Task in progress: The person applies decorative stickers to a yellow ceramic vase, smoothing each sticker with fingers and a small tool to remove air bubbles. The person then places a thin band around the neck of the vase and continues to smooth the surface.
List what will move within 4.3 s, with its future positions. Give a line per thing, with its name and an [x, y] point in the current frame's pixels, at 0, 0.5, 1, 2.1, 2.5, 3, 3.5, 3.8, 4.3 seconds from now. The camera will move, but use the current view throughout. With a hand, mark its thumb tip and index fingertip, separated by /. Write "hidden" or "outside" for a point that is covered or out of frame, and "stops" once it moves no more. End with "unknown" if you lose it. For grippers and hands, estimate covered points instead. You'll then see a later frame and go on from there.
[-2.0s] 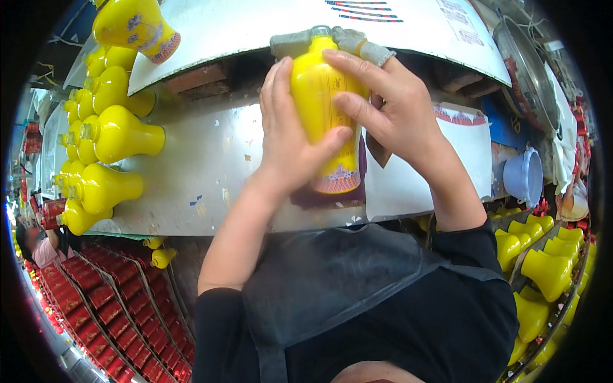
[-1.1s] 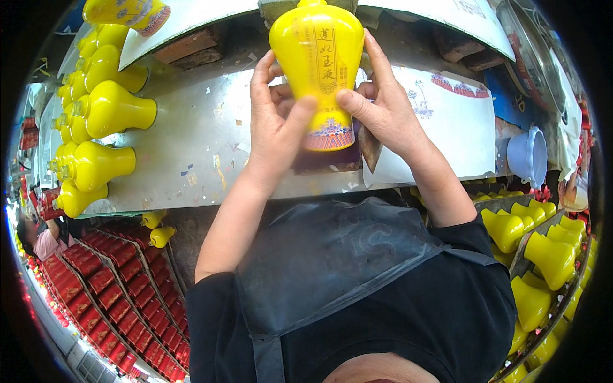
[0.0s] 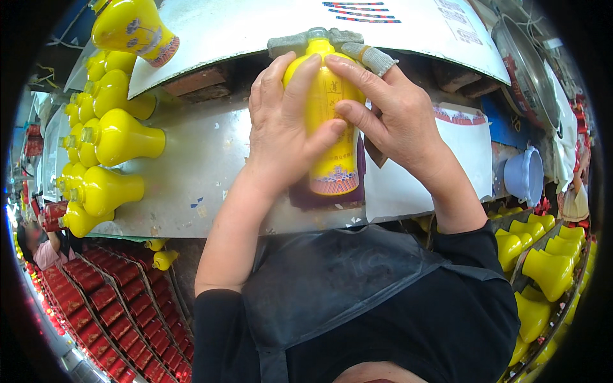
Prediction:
dark brown scraper: [375, 148] [339, 95] [358, 62] [378, 178] [373, 178] [370, 185] [379, 173] [368, 157] [375, 133]
left hand: [339, 125]/[318, 61] [335, 123]/[292, 53] [318, 100]/[280, 54] [312, 140]/[281, 102] [308, 143]/[276, 102] [312, 138]/[279, 99] [301, 130]/[270, 86] [351, 120]/[324, 56] [344, 121]/[305, 50]
right hand: [345, 110]/[332, 66] [347, 88]/[328, 66] [357, 60]/[351, 32] [353, 128]/[347, 107] [347, 132]/[337, 119] [341, 139]/[333, 120] [355, 122]/[354, 94] [346, 112]/[359, 65] [339, 82]/[350, 47]

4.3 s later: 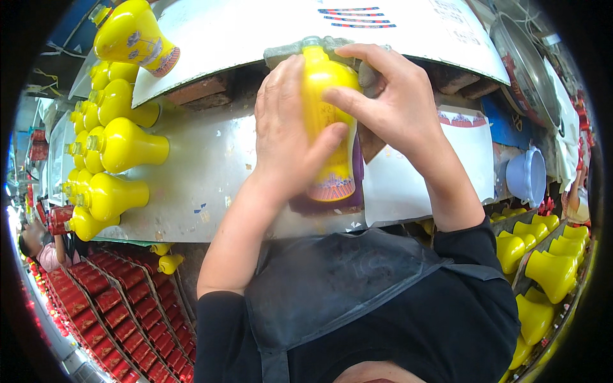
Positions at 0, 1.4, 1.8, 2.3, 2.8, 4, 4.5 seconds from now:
dark brown scraper: [371, 140] [376, 138] [330, 64] [350, 42] [359, 129] [376, 187] [366, 122]
left hand: [340, 128]/[299, 60] [344, 120]/[302, 59] [332, 115]/[283, 57] [320, 68]/[307, 62] [281, 92]/[268, 70] [304, 149]/[280, 109] [307, 158]/[278, 112]
right hand: [334, 90]/[344, 55] [346, 88]/[356, 59] [328, 51]/[316, 35] [349, 45]/[344, 24] [372, 149]/[372, 148] [349, 148]/[341, 118] [369, 126]/[375, 108]

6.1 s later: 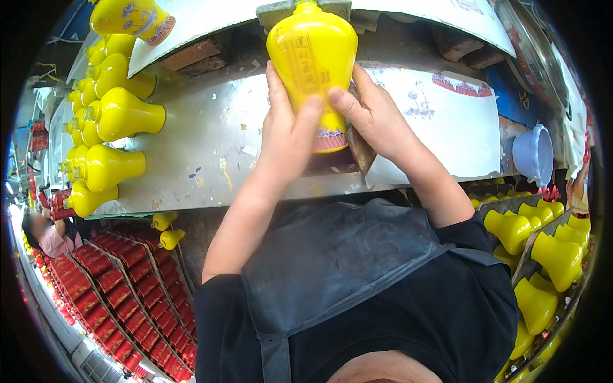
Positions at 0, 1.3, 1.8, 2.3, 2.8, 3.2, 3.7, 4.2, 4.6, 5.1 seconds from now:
dark brown scraper: [360, 148] [373, 150] [369, 153] [366, 154] [370, 90] [324, 104] outside [310, 47] [298, 145] [364, 57]
left hand: [313, 95]/[271, 63] [295, 95]/[270, 59] [295, 97]/[268, 63] [304, 101]/[273, 65] [312, 104]/[271, 65] [315, 105]/[271, 64] [328, 100]/[272, 61] [295, 88]/[276, 60] [267, 85]/[277, 65] [311, 50]/[284, 24]
right hand: [332, 96]/[338, 60] [343, 95]/[342, 62] [340, 100]/[342, 67] [339, 103]/[340, 71] [375, 84]/[367, 71] [347, 103]/[338, 90] [333, 0]/outside [331, 71]/[311, 59] [329, 145]/[312, 140] [368, 59]/[365, 34]

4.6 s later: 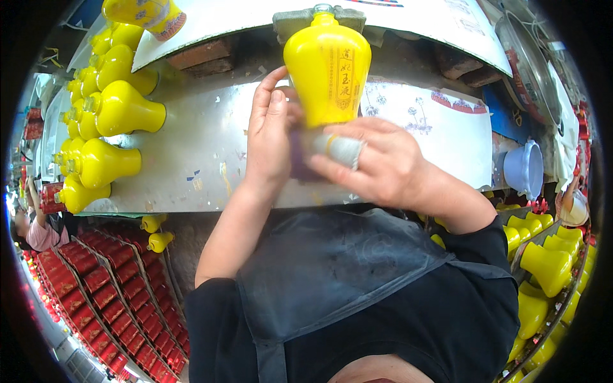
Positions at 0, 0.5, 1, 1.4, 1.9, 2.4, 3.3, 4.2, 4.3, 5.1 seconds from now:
yellow ceramic vase: [329, 81] [329, 83] [330, 83] [329, 84] [330, 81] [326, 84] [330, 84] [326, 83] [326, 84] [316, 81]
dark brown scraper: [306, 153] [377, 74] [350, 17] [346, 36] [331, 150] [350, 143] [352, 11] [363, 11] [371, 31] [391, 110]
left hand: [276, 92]/[285, 73] [324, 62]/[298, 33] [319, 56]/[297, 31] [315, 25]/[310, 28] [325, 38]/[305, 26] [289, 35]/[302, 27] [340, 98]/[296, 33] [325, 160]/[302, 109] [322, 156]/[298, 108] [319, 150]/[293, 114]
right hand: [336, 155]/[321, 150] [380, 76]/[381, 51] [356, 17]/outside [367, 53]/[354, 37] [353, 146]/[345, 141] [369, 146]/[376, 141] [353, 4]/outside [361, 13]/outside [368, 42]/[365, 26] [400, 108]/[402, 89]

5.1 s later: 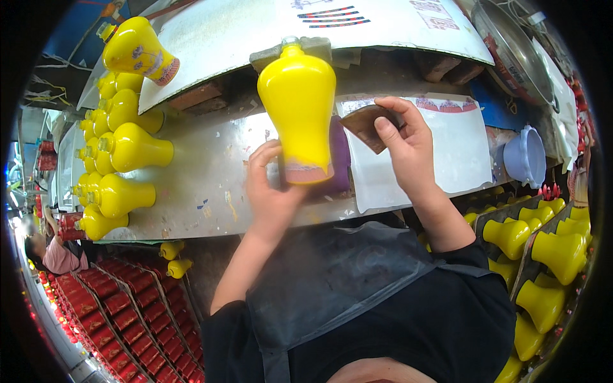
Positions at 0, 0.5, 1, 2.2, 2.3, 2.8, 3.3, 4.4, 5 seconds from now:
dark brown scraper: [369, 126] [501, 161] [515, 163] [419, 123] [419, 124] [415, 122] [416, 123] [416, 125] [433, 167]
lotus flower decal: [399, 126] [399, 126] [399, 126] [399, 126] [399, 126] [399, 126] [398, 124] [396, 118] [361, 155]
left hand: [310, 172]/[282, 143] [312, 171]/[276, 131] [311, 168]/[267, 124] [317, 171]/[276, 126] [318, 171]/[276, 126] [319, 170]/[277, 125] [323, 170]/[279, 126] [326, 171]/[281, 124] [318, 166]/[283, 119]
right hand: [377, 123]/[377, 104] [517, 129]/[526, 130] [520, 129]/[527, 146] [399, 104]/[396, 95] [398, 103]/[396, 96] [393, 96]/[395, 91] [392, 94]/[393, 92] [399, 95]/[402, 92] [386, 110]/[387, 108]

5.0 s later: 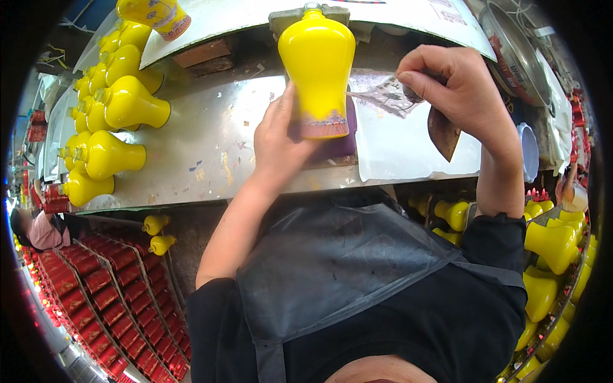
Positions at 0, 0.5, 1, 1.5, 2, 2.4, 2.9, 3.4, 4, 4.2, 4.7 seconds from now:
dark brown scraper: [443, 131] [372, 78] [355, 49] [360, 97] [376, 109] [366, 107] [383, 109] [374, 136] [362, 146] stops
lotus flower decal: [388, 97] [323, 73] [323, 64] [322, 70] [320, 65] [322, 63] [320, 68] [317, 70] stops
left hand: [322, 132]/[293, 80] [319, 102]/[277, 61] [317, 95]/[278, 64] [319, 77]/[271, 45] [316, 81]/[268, 31] [320, 89]/[279, 31] [287, 74]/[262, 44] [295, 94]/[276, 64] [318, 94]/[273, 57] [319, 95]/[274, 56] [320, 99]/[274, 57]
right hand: [403, 73]/[402, 73] [324, 36]/[321, 34] [320, 5]/[327, 3] [320, 47]/[336, 23] [338, 50]/[343, 32] [337, 61]/[334, 22] [347, 53]/[342, 27] [343, 94]/[348, 53] [330, 93]/[345, 52] [332, 97]/[345, 56] [333, 105]/[345, 58]

